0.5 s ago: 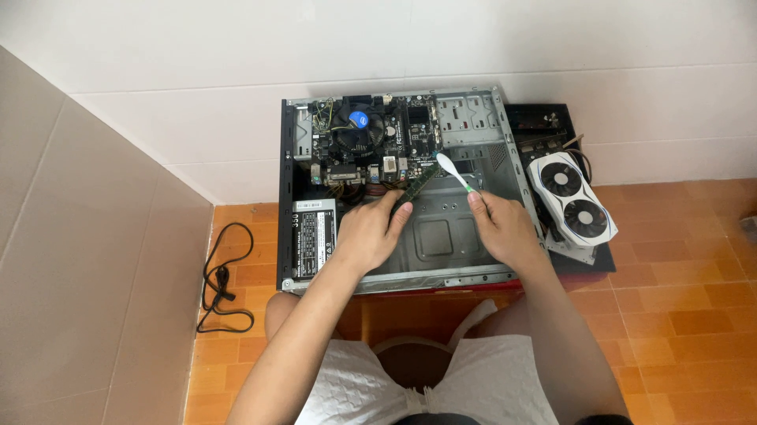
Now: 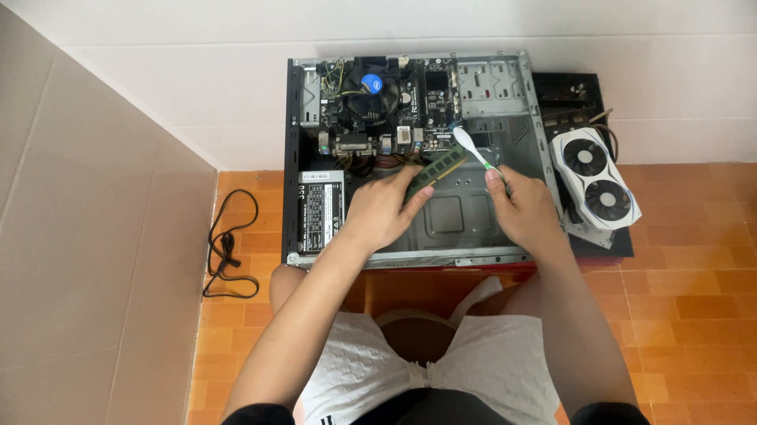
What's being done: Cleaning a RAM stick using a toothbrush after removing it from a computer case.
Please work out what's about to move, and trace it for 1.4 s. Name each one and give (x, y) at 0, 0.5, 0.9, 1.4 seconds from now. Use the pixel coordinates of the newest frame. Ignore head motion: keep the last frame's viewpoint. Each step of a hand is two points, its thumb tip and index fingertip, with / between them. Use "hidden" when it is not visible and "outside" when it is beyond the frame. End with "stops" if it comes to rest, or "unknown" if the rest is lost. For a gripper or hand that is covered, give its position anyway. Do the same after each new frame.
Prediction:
green RAM stick: (435, 171) (447, 190) (469, 168) hidden
white and green toothbrush: (486, 164) (484, 173) (524, 162) hidden
left hand: (429, 191)/(422, 173) (432, 207)/(433, 183) (386, 256)/(397, 249) (286, 292)/(278, 268)
right hand: (489, 174)/(500, 205) (476, 185)/(497, 205) (510, 168)/(524, 192) (611, 190)/(604, 190)

